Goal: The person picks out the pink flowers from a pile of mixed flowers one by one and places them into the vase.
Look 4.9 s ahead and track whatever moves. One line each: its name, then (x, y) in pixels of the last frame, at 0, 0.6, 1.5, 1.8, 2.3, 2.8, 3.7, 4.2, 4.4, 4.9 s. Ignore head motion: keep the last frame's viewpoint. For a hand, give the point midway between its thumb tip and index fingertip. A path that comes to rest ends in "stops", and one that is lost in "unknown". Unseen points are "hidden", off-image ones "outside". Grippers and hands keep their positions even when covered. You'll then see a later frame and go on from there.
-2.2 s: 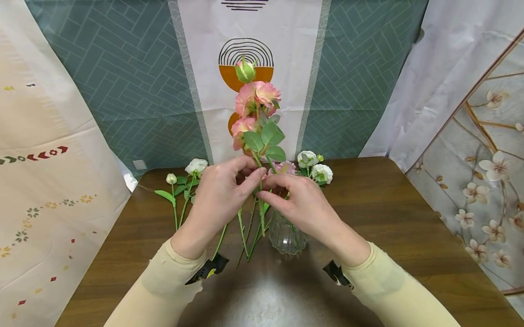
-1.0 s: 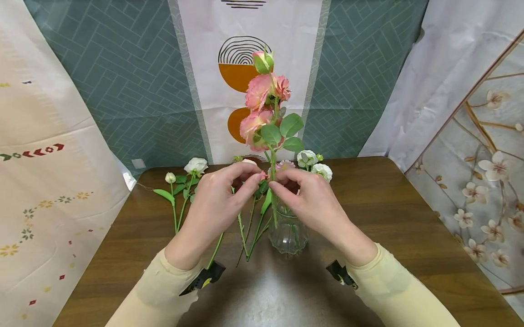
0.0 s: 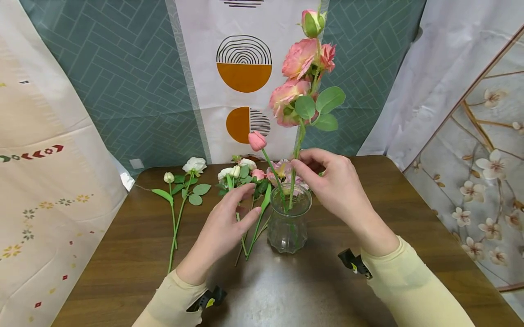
pink multi-bloom flower stem with bud: (308, 95) (309, 101) (289, 135) (292, 137) (285, 142) (277, 146) (275, 151) stops
left hand: (255, 198) (270, 208) (281, 211) stops
right hand: (291, 164) (293, 162) (286, 182) (287, 186) (286, 190) (285, 194) stops

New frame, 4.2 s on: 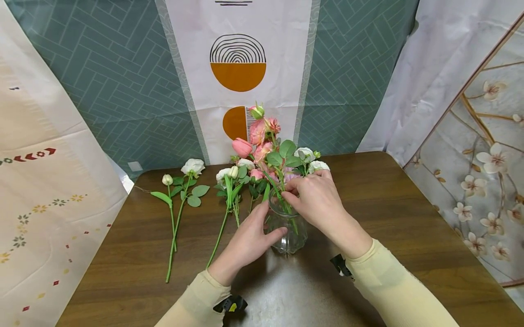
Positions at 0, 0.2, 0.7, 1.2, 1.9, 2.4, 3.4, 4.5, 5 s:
pink multi-bloom flower stem with bud: (271, 151) (271, 151) (270, 152) (269, 153) (269, 158) (269, 159) (269, 165) stops
right hand: (285, 196) (284, 196) (284, 195) (284, 194) (285, 197) (284, 200) (287, 204) stops

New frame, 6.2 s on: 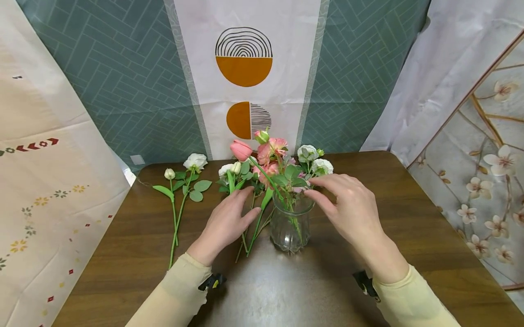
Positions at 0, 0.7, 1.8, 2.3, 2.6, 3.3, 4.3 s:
single pink rose with dark leaves: (256, 185) (256, 185) (256, 185) (256, 186) (258, 186) (259, 184) (256, 173)
left hand: (254, 199) (253, 194) (251, 199) (250, 200) (251, 201) (251, 200) (248, 188)
right hand: (306, 188) (314, 182) (297, 206) (292, 208) stops

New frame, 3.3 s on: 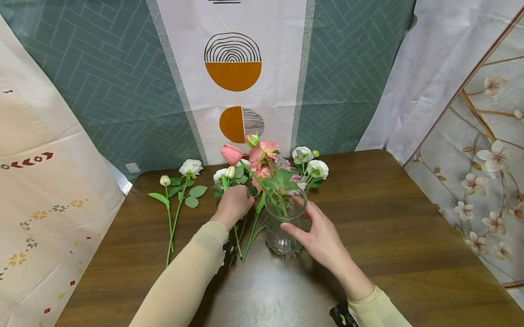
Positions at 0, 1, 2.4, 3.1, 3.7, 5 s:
single pink rose with dark leaves: (250, 188) (244, 177) (224, 169) (207, 163) (192, 158) (220, 167)
left hand: (246, 204) (241, 193) (224, 181) (211, 178) (203, 174) (235, 183)
right hand: (284, 213) (284, 212) (284, 212) (284, 212) (285, 212) (264, 199)

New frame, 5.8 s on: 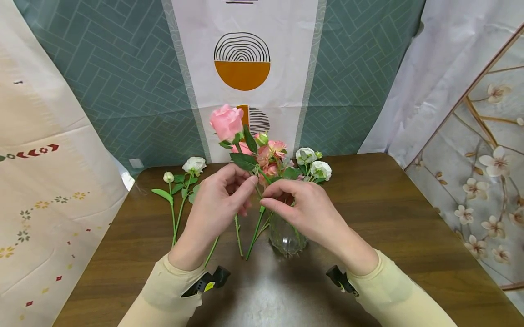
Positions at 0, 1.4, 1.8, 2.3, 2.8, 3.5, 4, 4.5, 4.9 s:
single pink rose with dark leaves: (247, 165) (274, 142) (287, 126) (294, 111) (310, 98) (314, 99) (308, 112) (301, 125) (297, 134)
left hand: (254, 182) (256, 199) (258, 207) (261, 206) (269, 208) (277, 208) (284, 209) stops
right hand: (259, 202) (278, 185) (285, 169) (291, 155) (301, 142) (306, 138) (301, 148) (296, 160) (295, 167)

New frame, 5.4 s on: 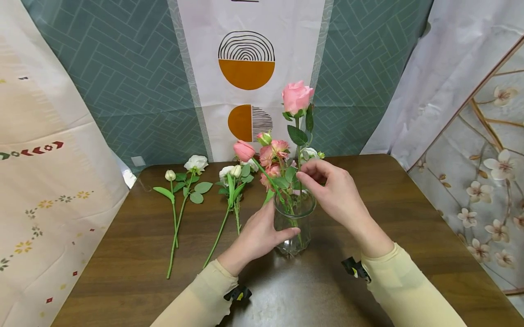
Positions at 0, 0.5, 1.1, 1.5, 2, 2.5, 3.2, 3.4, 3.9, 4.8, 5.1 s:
single pink rose with dark leaves: (298, 144) (297, 152) (294, 162) (293, 167) (299, 169) (308, 170) (311, 168) stops
clear glass vase: (293, 224) (293, 225) (293, 225) (293, 225) (300, 225) (306, 224) stops
right hand: (297, 176) (296, 184) (296, 193) (296, 198) (304, 200) (310, 199) (312, 195) stops

